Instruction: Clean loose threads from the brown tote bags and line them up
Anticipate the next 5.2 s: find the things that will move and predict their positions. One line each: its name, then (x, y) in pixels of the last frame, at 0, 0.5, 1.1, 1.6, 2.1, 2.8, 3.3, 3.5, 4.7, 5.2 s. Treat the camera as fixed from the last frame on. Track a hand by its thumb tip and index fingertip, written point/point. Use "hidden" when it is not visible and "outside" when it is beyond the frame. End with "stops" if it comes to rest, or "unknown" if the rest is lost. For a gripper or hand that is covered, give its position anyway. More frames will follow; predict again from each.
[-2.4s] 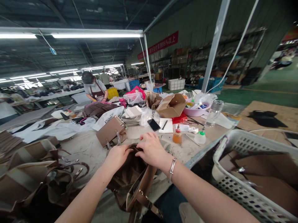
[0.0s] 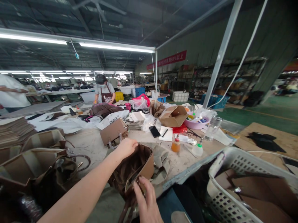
brown tote bag: (133, 170) (128, 180) (118, 188) (119, 190) (119, 188) (119, 187) (118, 188) stops
left hand: (137, 144)/(136, 147) (118, 150)/(115, 154) (95, 174)/(96, 167) (122, 159)/(126, 155) (124, 159)/(127, 154) (125, 158)/(122, 158) (124, 154)/(120, 157) (124, 154)/(120, 157) (119, 153)/(117, 155) (119, 152)/(117, 155)
right hand: (126, 216)/(134, 184) (135, 203)/(146, 170) (149, 168)/(138, 158) (133, 160)/(133, 152) (134, 155)/(134, 160) (134, 156)/(135, 161) (133, 158)/(134, 161) (126, 163)/(129, 155) (129, 157)/(133, 165) (126, 164)/(133, 165)

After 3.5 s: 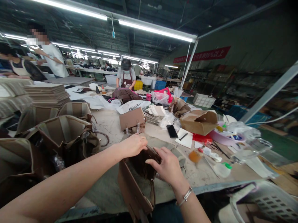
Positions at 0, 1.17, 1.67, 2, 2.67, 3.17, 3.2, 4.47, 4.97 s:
left hand: (146, 148)/(143, 150) (142, 145)/(140, 146) (142, 144)/(139, 146) (142, 145)/(139, 146) (128, 147)/(137, 142) (141, 144)/(141, 144) (141, 144)/(141, 144) (143, 141)/(140, 142) (143, 141)/(141, 142)
right hand: (149, 159)/(152, 151) (153, 154)/(156, 164) (149, 161)/(155, 163) (145, 154)/(153, 157) (154, 158)/(158, 165) (154, 159)/(158, 166) (154, 159)/(158, 166) (146, 150)/(153, 154) (148, 147)/(152, 154)

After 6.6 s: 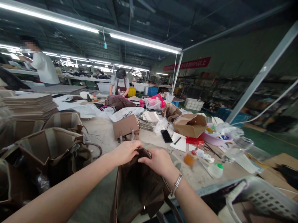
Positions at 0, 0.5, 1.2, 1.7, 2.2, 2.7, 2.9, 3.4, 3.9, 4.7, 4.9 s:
brown tote bag: (140, 187) (138, 184) (139, 186) (141, 187) (141, 185) (143, 186) (143, 184) stops
left hand: (137, 153)/(141, 150) (134, 154)/(139, 147) (133, 158)/(134, 150) (132, 157)/(133, 151) (134, 154)/(132, 155) (138, 155)/(142, 152) (141, 154)/(139, 154) (142, 150)/(138, 152) (143, 148)/(138, 150) (142, 150)/(137, 151) (140, 152)/(139, 148)
right hand: (140, 159)/(147, 157) (142, 152)/(145, 154) (144, 154)/(144, 150) (144, 154)/(144, 154) (145, 153)/(146, 150) (144, 154)/(146, 150) (145, 151)/(148, 153) (146, 153)/(148, 155) (146, 150)/(148, 154) (146, 149)/(146, 151) (146, 148)/(145, 150)

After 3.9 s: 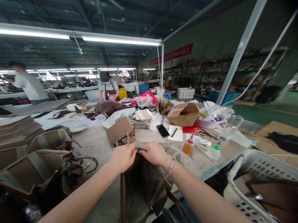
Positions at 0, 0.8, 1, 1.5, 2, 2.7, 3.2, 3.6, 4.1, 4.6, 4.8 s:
brown tote bag: (143, 186) (143, 185) (142, 185) (140, 187) (142, 186) (139, 187) (137, 188) (135, 176) (136, 179) (132, 173) (133, 174)
left hand: (136, 150)/(132, 153) (136, 153)/(131, 155) (134, 155)/(132, 152) (131, 155)/(126, 160) (130, 153)/(126, 160) (125, 156)/(121, 163) (127, 160)/(126, 161) (125, 153)/(126, 157) (129, 159)/(126, 157) (131, 156)/(131, 156) (133, 158)/(133, 156)
right hand: (140, 151)/(143, 155) (139, 150)/(140, 152) (139, 150)/(140, 152) (138, 150)/(139, 153) (136, 154)/(138, 151) (135, 150)/(136, 152) (134, 150)/(135, 152) (135, 149)/(135, 153) (135, 150)/(136, 154) (133, 152)/(136, 156) (132, 155)/(133, 157)

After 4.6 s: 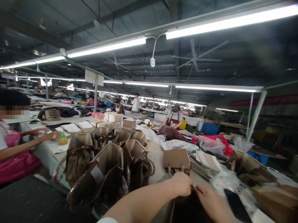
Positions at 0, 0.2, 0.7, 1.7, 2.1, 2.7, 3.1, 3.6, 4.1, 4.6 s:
brown tote bag: (187, 208) (189, 210) (191, 221) (186, 214) outside outside outside outside outside outside
left hand: (192, 191)/(189, 190) (193, 194)/(192, 192) (198, 192)/(195, 192) (164, 179)/(168, 183) (161, 184)/(164, 184) (178, 203)/(181, 197) (181, 202)/(182, 196) (181, 203)/(182, 194) (178, 197)/(180, 193) (180, 198)/(180, 194)
right hand: (196, 188)/(197, 196) (196, 190)/(193, 193) (223, 195)/(213, 190) outside outside outside (195, 202)/(191, 197) (197, 211)/(198, 209) (196, 193)/(200, 198) (196, 193)/(200, 197)

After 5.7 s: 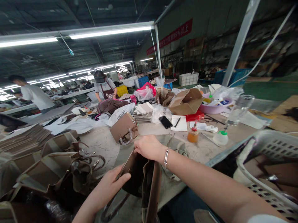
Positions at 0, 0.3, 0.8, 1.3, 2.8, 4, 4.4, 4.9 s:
brown tote bag: (141, 183) (141, 181) (141, 176) (141, 174) hidden (142, 171) (142, 172) (142, 174)
left hand: (130, 175)/(134, 165) (133, 155)/(133, 161) (133, 153)/(131, 161) (134, 155)/(133, 158) unknown
right hand: (136, 150)/(139, 149) (137, 150)/(138, 149) (142, 145)/(139, 140) (140, 143)/(139, 140) unknown

